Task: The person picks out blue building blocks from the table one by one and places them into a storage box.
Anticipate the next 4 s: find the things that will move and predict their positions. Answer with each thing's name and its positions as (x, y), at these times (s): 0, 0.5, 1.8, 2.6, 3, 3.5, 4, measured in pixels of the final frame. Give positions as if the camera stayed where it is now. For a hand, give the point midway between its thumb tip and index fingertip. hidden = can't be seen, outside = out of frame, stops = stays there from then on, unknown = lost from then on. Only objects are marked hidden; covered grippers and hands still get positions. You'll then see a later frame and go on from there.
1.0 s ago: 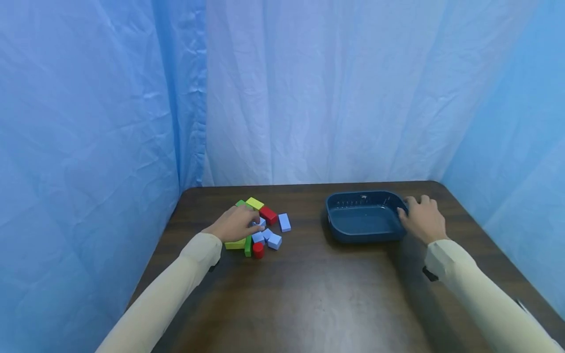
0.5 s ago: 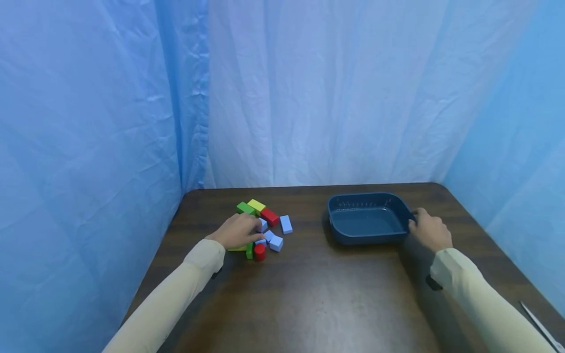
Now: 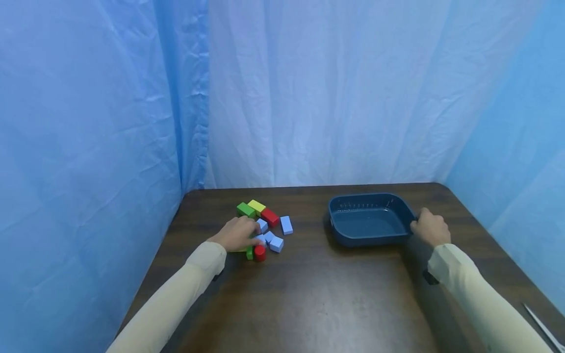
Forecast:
light blue cube block: (260, 239) (260, 240) (260, 238) (262, 228) (265, 224) (272, 222) (279, 221)
left hand: (259, 239) (257, 243) (259, 239) (261, 228) (264, 225) (271, 222) (277, 223)

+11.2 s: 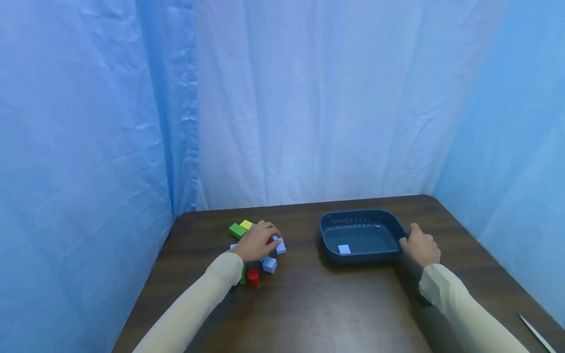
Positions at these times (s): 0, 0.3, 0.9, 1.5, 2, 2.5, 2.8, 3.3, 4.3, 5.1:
light blue cube block: (233, 247) (233, 247) (233, 247) (233, 247) (233, 250) (232, 248) (232, 247) (231, 243) (246, 240) (257, 238)
left hand: (278, 240) (262, 243) (242, 250) (235, 249) (234, 247) (231, 248) (231, 249) (230, 244) (246, 240) (257, 237)

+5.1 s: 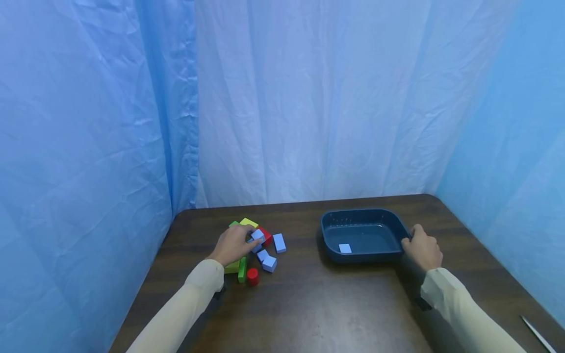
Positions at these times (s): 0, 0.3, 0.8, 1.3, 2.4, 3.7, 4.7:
light blue cube block: (258, 236) (262, 236) (267, 235) (268, 234) (289, 234) (308, 235) (333, 233)
left hand: (257, 236) (260, 237) (267, 237) (267, 234) (288, 233) (306, 235) (332, 233)

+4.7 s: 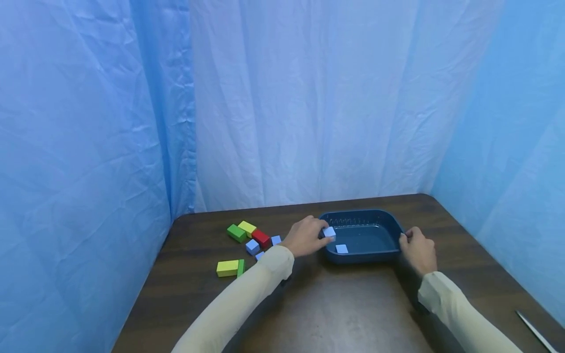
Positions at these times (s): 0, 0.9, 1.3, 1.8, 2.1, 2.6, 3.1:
light blue cube block: (329, 233) (340, 240) (347, 240) (357, 245) stops
left hand: (328, 234) (339, 241) (346, 241) (355, 243) (354, 244) (344, 239) (335, 235)

